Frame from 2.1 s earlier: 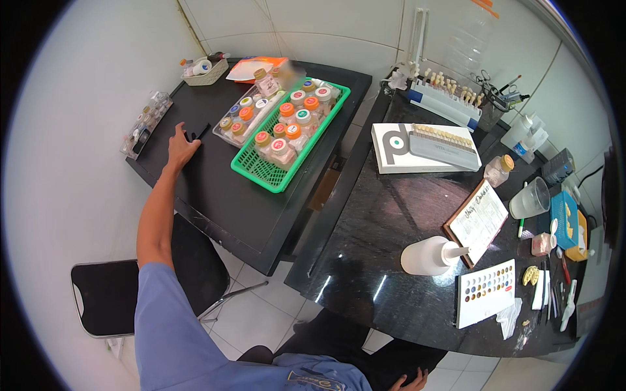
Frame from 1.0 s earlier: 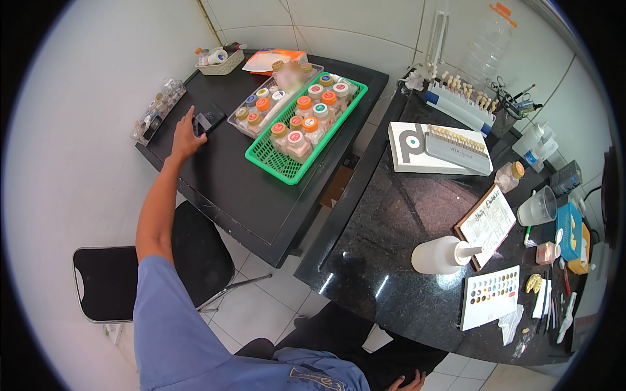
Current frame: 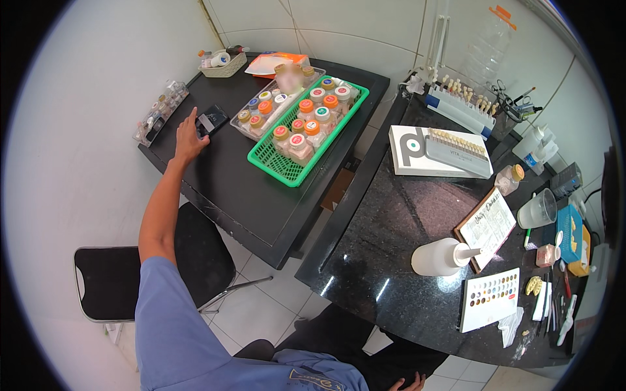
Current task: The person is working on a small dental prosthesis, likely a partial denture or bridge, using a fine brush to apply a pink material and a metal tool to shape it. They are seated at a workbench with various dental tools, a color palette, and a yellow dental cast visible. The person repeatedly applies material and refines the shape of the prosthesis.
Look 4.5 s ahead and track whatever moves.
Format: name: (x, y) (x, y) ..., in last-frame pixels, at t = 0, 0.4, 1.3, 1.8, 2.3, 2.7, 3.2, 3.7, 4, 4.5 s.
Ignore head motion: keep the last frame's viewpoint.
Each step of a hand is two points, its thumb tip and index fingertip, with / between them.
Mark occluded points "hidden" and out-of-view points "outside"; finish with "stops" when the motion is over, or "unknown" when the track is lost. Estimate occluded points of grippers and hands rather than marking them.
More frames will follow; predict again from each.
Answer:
left hand: (205, 137)/(194, 106) (205, 137)/(194, 107) (204, 138)/(192, 109) (199, 132)/(190, 115) (233, 164)/(221, 138) (306, 297)/(273, 257) (429, 298)/(418, 263) (408, 345)/(393, 321) (397, 359)/(381, 339) (401, 352)/(383, 335)
right hand: (405, 376)/(420, 372) (405, 376)/(420, 372) (405, 377)/(419, 372) (400, 380)/(415, 375) (399, 390)/(407, 389) (383, 390)/(386, 390) (411, 390)/(415, 387) (428, 390)/(433, 386) outside outside

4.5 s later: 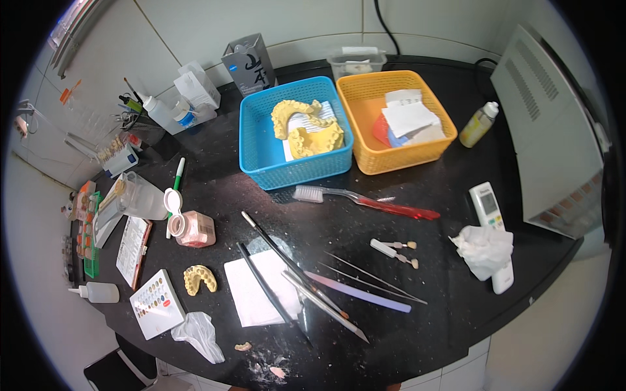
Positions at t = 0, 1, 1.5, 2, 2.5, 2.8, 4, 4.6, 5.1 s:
left hand: (253, 356)/(236, 343) (293, 347)/(286, 339) (318, 345)/(307, 338) (295, 364)/(284, 348) (265, 375)/(257, 363) (275, 358)/(265, 344) (283, 329)/(273, 319) (290, 321)/(273, 308) (304, 358)/(295, 342)
right hand: (387, 372)/(393, 370) (388, 362)/(393, 359) (393, 336)/(397, 330) (392, 375)/(401, 367) outside/(401, 384) (396, 381)/(404, 376) (304, 342)/(306, 330) (277, 330)/(275, 319) (303, 341)/(314, 330)

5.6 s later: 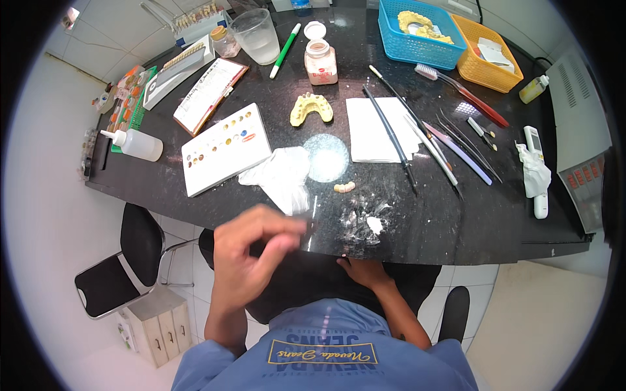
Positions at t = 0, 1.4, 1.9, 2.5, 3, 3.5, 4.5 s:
small white dental bridge: (344, 187) (341, 184) (374, 185) (390, 154) (393, 171) stops
black-handled brush with silver ferrule: (408, 109) (408, 109) (408, 109) (397, 93) (478, 220) (419, 228) (416, 226)
left hand: (296, 242)/(302, 230) (323, 193)/(326, 185) (355, 187)/(357, 186) (375, 156)/(379, 157) (377, 174)/(380, 175) (376, 178)/(377, 179) (376, 181)/(375, 181)
right hand: (341, 259)/(345, 242) (353, 288)/(354, 272) (471, 197)/(471, 186) (433, 137)/(434, 124) (474, 228)/(493, 226) (412, 241)/(432, 233) (408, 239)/(427, 231)

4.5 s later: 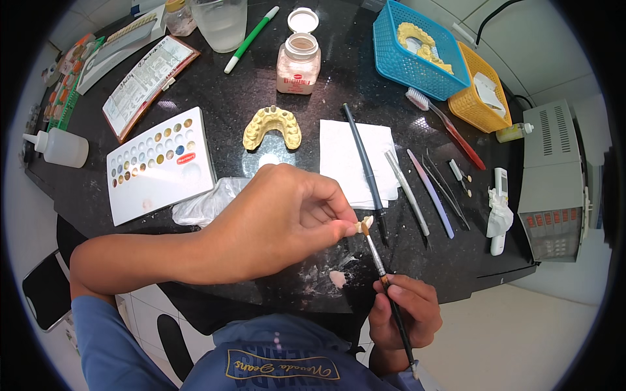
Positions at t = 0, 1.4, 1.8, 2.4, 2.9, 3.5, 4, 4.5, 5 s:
small white dental bridge: (364, 224) (351, 219) (351, 219) (355, 218) (355, 217) (363, 222) (366, 223) (366, 226) (363, 231)
black-handled brush with silver ferrule: (389, 293) (389, 302) (394, 300) (391, 303) (485, 294) (429, 166) stops
silver metal carving tool: (408, 194) (408, 194) (408, 194) (408, 194) (408, 194) (407, 189) (465, 181) (444, 257) (437, 261)
left hand: (344, 231)/(341, 228) (337, 218)/(337, 213) (337, 218)/(337, 213) (343, 217)/(339, 217) (338, 218)/(339, 212) (345, 225)/(346, 219) (352, 224)/(353, 216) (350, 225)/(354, 218) (350, 230)/(358, 225)
right hand: (373, 294)/(396, 288) (368, 288)/(389, 284) (372, 285)/(394, 279) (368, 289)/(390, 284) (475, 282)/(489, 272) (427, 226)/(438, 204) (445, 218)/(461, 196) (409, 232)/(421, 209) (397, 242)/(411, 227)

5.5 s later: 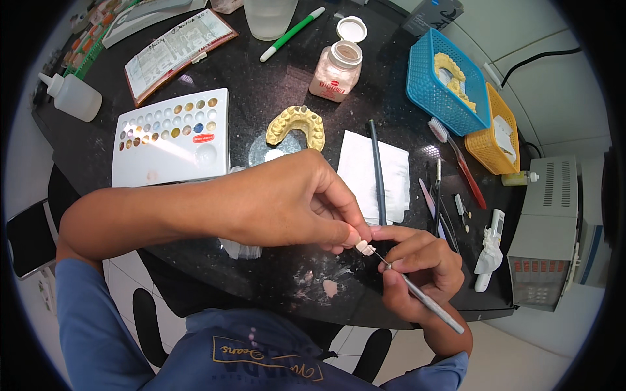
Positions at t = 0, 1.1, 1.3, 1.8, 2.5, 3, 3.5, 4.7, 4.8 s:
small white dental bridge: (365, 248) (365, 250) (365, 250) (365, 251) (364, 251) (364, 252) (365, 251) (368, 241) (366, 233)
silver metal carving tool: (424, 296) (420, 294) (419, 293) (419, 294) (420, 294) (420, 293) (419, 293) (442, 283) (447, 280)

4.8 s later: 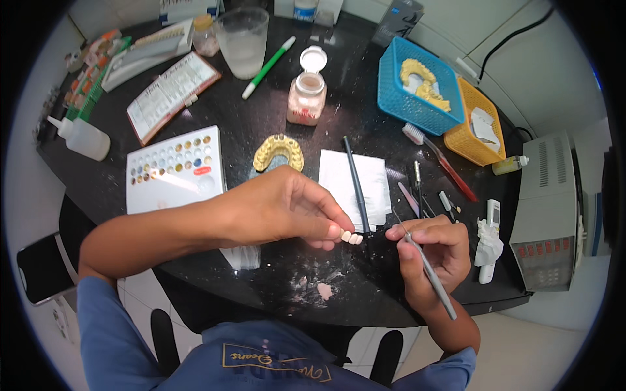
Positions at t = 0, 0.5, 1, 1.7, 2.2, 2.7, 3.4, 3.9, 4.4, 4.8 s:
small white dental bridge: (351, 238) (340, 273) (327, 295) (332, 291) (333, 289) (332, 289) hidden hidden (334, 290) (334, 289)
silver metal carving tool: (428, 272) (430, 357) (361, 358) (364, 350) stops
left hand: (339, 236)/(346, 231) (316, 282)/(335, 265) (308, 305)/(320, 289) (310, 301)/(323, 286) stops
right hand: (398, 244)/(415, 238) (405, 329)/(441, 315) (338, 332)/(359, 329) (335, 322)/(354, 320) stops

